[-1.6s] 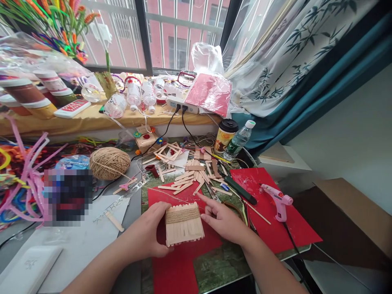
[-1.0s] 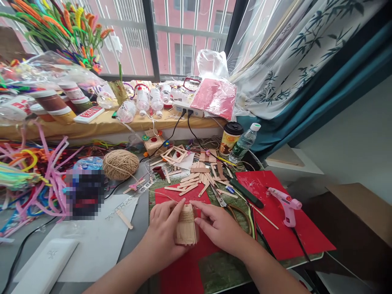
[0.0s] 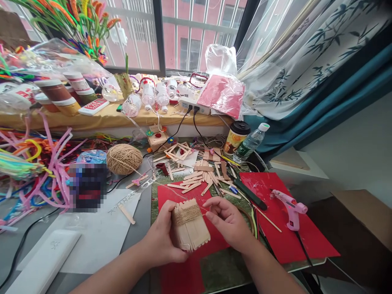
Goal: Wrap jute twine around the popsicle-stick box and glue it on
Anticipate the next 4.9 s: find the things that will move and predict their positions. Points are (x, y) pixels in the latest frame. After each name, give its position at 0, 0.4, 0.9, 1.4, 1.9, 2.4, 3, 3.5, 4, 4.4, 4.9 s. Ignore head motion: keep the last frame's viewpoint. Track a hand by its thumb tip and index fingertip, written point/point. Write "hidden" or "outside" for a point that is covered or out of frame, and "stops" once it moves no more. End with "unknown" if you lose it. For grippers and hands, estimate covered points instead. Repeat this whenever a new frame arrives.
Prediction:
popsicle-stick box: (190, 225) (190, 228) (190, 225) (189, 224) (194, 222) (193, 222) (192, 228) (189, 227) (186, 225) (180, 224) (188, 218)
left hand: (182, 249)/(181, 212) (184, 252)/(183, 209) (191, 263)/(192, 207) (184, 244)/(187, 198) (184, 243)/(189, 206) (183, 243)/(187, 205) (189, 254)/(186, 203) (186, 250)/(185, 204) (188, 254)/(185, 202) (182, 239)/(176, 200) (184, 237)/(176, 199)
right hand: (206, 213)/(203, 208) (201, 213)/(193, 198) (195, 216)/(189, 204) (191, 218)/(189, 220) (213, 212)/(212, 217) (209, 210)/(202, 196) (189, 222)/(187, 216) (200, 223)/(197, 219) (195, 217)/(189, 202) (186, 216)/(182, 209) (206, 213)/(206, 218)

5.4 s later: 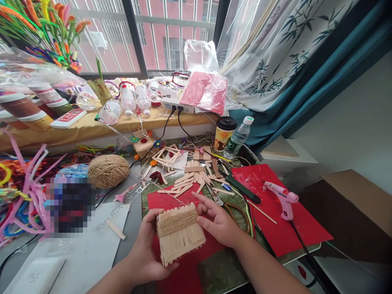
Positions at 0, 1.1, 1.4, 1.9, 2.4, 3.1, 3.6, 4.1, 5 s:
popsicle-stick box: (180, 233) (179, 231) (175, 228) (175, 227) (173, 225) (167, 233) (183, 229) (181, 231) (180, 227)
left hand: (176, 257)/(162, 211) (181, 252)/(186, 207) (179, 244)/(173, 208) (177, 249)/(164, 208) (174, 253)/(164, 205) (170, 261)/(167, 203) (175, 263)/(173, 207) (175, 240)/(177, 207) (179, 252)/(178, 207)
right hand: (197, 218)/(194, 193) (184, 228)/(181, 223) (187, 225)/(180, 208) (193, 220)/(193, 224) (188, 221)/(184, 203) (181, 227)/(178, 219) (188, 223)/(181, 216) (187, 224)/(180, 219) (196, 218)/(191, 199)

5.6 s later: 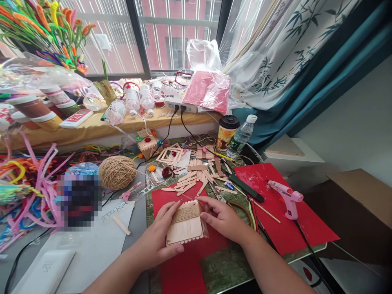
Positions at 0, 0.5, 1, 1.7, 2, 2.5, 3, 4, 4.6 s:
popsicle-stick box: (186, 222) (183, 231) (178, 227) (179, 226) (177, 225) (181, 226) (181, 225) (184, 222) (181, 238)
left hand: (184, 247)/(180, 204) (181, 261)/(176, 202) (177, 253)/(172, 209) (179, 256)/(173, 202) (170, 250)/(173, 208) (174, 259)/(174, 204) (176, 245)/(180, 207) (177, 246)/(172, 205) (179, 282)/(179, 207)
right hand: (201, 214)/(195, 198) (177, 229)/(173, 217) (188, 220)/(183, 207) (178, 222)/(176, 211) (172, 221)/(173, 206) (197, 218)/(197, 220) (199, 218)/(200, 224) (199, 213)/(196, 197) (189, 234)/(186, 214)

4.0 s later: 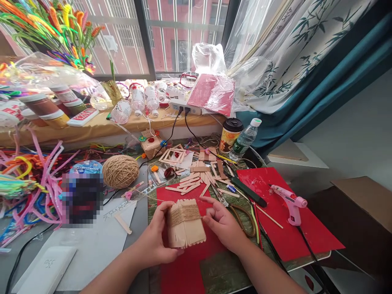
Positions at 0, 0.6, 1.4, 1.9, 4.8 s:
popsicle-stick box: (186, 224) (183, 239) (188, 237) (189, 238) (193, 236)
pink hot glue gun: (291, 203) (291, 203) (291, 203) (291, 203) (307, 208)
left hand: (178, 248)/(175, 206) (181, 284)/(181, 208) (176, 261)/(182, 223) (190, 266)/(194, 216) (188, 232)/(188, 221)
right hand: (201, 215)/(199, 198) (191, 235)/(188, 215) (191, 237)/(191, 240) (195, 234)/(195, 239) (290, 213)/(287, 209)

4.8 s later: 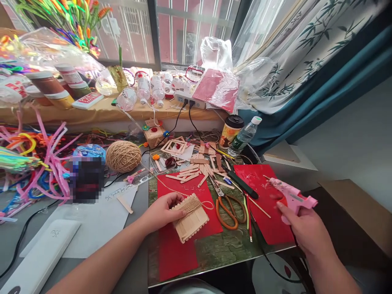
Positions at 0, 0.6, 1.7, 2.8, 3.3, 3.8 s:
pink hot glue gun: (293, 198) (202, 241) (203, 234) (219, 218) (273, 191) (276, 196)
right hand: (277, 203)/(275, 200) (204, 252)/(206, 256) (204, 240)/(209, 248) (216, 224)/(212, 225) (264, 193)/(260, 182) (268, 203)/(276, 190)

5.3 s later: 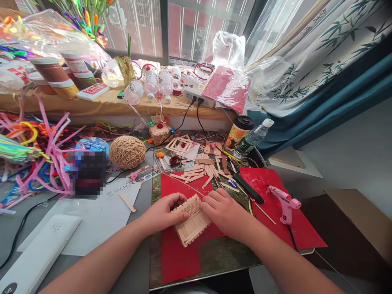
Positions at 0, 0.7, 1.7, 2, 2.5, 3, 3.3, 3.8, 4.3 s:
left hand: (189, 215)/(188, 206) (189, 225)/(189, 206) (191, 217)/(190, 205) (187, 221)/(193, 197) (187, 228)/(193, 198) (180, 193)/(180, 194) (183, 209)/(192, 208) (197, 247)/(208, 215) (183, 233)/(194, 194)

